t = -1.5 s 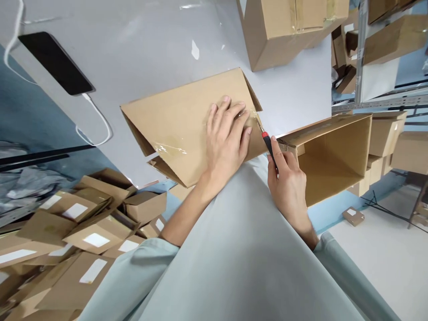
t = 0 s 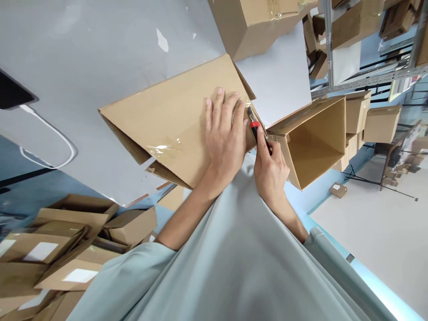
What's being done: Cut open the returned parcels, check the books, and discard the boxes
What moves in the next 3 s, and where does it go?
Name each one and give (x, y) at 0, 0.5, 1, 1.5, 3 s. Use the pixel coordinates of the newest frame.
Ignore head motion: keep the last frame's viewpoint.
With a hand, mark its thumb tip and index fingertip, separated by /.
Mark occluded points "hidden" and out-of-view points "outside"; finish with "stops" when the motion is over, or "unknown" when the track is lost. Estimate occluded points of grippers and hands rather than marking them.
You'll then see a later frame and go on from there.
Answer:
long cardboard box with opened flaps: (177, 122) (180, 122) (179, 119) (183, 123) (193, 118)
red and black utility knife: (257, 130) (261, 141) (256, 128) (261, 140) (272, 127)
left hand: (252, 126)/(250, 99) (251, 127)/(249, 99) (248, 125)/(247, 96) (244, 121)/(245, 97) (248, 121)/(242, 100)
right hand: (263, 156)/(259, 124) (268, 160)/(262, 135) (264, 153)/(258, 124) (267, 156)/(262, 132) (268, 137)/(272, 118)

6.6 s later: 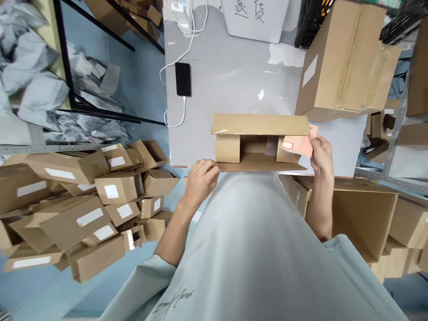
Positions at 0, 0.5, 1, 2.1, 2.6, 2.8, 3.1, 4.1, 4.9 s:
long cardboard box with opened flaps: (259, 144) (250, 142) (256, 136) (231, 141) stops
small pink book: (300, 143) (279, 138) (282, 145) (268, 128) (265, 120) (276, 115) (270, 128) (277, 126) (268, 126)
left hand: (216, 167)/(220, 174) (234, 155)/(235, 151) (240, 91)/(245, 96) unknown
right hand: (310, 133)/(309, 137) (276, 139)/(281, 139) (275, 160)/(284, 163) (282, 143)/(270, 145) (272, 143)/(271, 130) (258, 143)/(261, 132) (279, 133)/(273, 126) (280, 135)/(275, 127) (279, 138)/(285, 119)

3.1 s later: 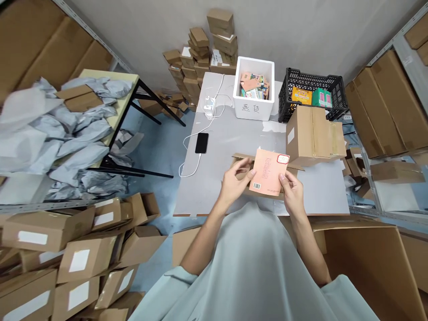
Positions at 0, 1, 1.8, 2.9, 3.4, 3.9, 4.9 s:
long cardboard box with opened flaps: (253, 173) (253, 173) (253, 173) (253, 173) (253, 173) (253, 173) (268, 182)
small pink book: (269, 173) (274, 171) (267, 171) (271, 174) (265, 155) (251, 82) (251, 82)
left hand: (257, 170)/(255, 162) (259, 173)/(256, 161) (254, 174)/(250, 167) (251, 169)/(255, 166) (250, 162)/(250, 149) (221, 113)/(215, 101) (244, 187)/(231, 168)
right hand: (279, 173)/(274, 170) (280, 174)/(275, 170) (279, 177)/(281, 164) (286, 172)/(275, 171) (274, 159)/(275, 145) (267, 138)/(263, 136) (292, 192)/(288, 186)

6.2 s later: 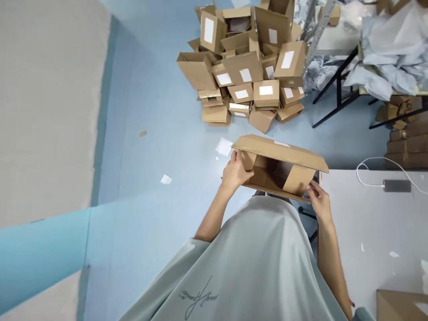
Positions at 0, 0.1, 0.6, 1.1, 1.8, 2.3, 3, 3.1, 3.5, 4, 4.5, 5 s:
long cardboard box with opened flaps: (278, 168) (268, 160) (230, 141) (206, 120) (205, 110) (210, 115) stops
left hand: (250, 172)/(243, 150) (243, 167)/(232, 146) (212, 148)/(190, 133) (185, 119)/(173, 107) (193, 108)/(181, 99) (193, 108)/(190, 105) (219, 129)/(220, 124) (233, 138)/(235, 132) (305, 234)/(310, 222) (341, 292)/(343, 284) outside outside
right hand: (306, 184)/(305, 180) (296, 171)/(296, 169) (257, 138)/(258, 137) (217, 113)/(222, 117) (214, 106)/(215, 106) (217, 108)/(220, 108) (236, 130)/(238, 131) (247, 143)/(249, 143) (315, 268)/(316, 248) outside outside outside

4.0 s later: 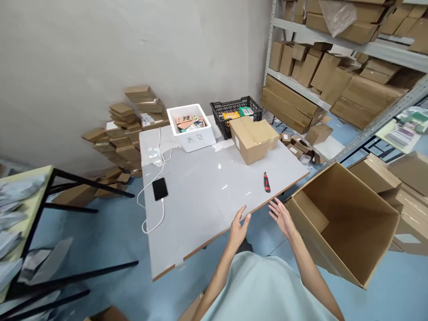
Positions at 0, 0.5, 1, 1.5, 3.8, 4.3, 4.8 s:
long taped cardboard box with white label: (248, 139) (248, 139) (248, 139) (244, 136) (226, 185) (223, 183) (224, 177)
left hand: (248, 214)/(247, 206) (248, 172)/(246, 168) (264, 146)/(260, 142) (256, 149)/(252, 142) (189, 202)/(200, 204) (181, 181)/(192, 185) unknown
right hand: (278, 202)/(273, 197) (278, 157)/(278, 157) (264, 137)/(268, 135) (263, 140)/(266, 138) (250, 168)/(252, 174) (240, 152)/(238, 160) (253, 156)/(250, 163)

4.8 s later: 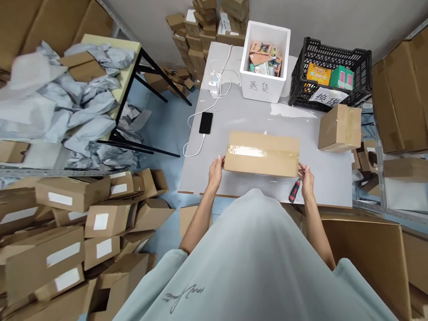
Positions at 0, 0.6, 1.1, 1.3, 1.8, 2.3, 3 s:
right hand: (308, 165)/(297, 163) (300, 145)/(290, 154) (311, 153)/(298, 153) (305, 163)/(294, 164) (294, 152)/(286, 157) (306, 153)/(296, 154) (293, 167)/(291, 166)

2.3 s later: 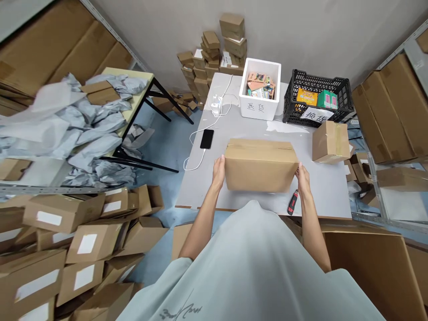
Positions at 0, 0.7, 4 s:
long taped cardboard box with white label: (261, 164) (259, 169) (263, 175)
left hand: (222, 154)/(228, 157) (227, 168)/(226, 165) (242, 171)/(236, 162)
right hand: (300, 163)/(291, 165) (289, 177)/(288, 176) unknown

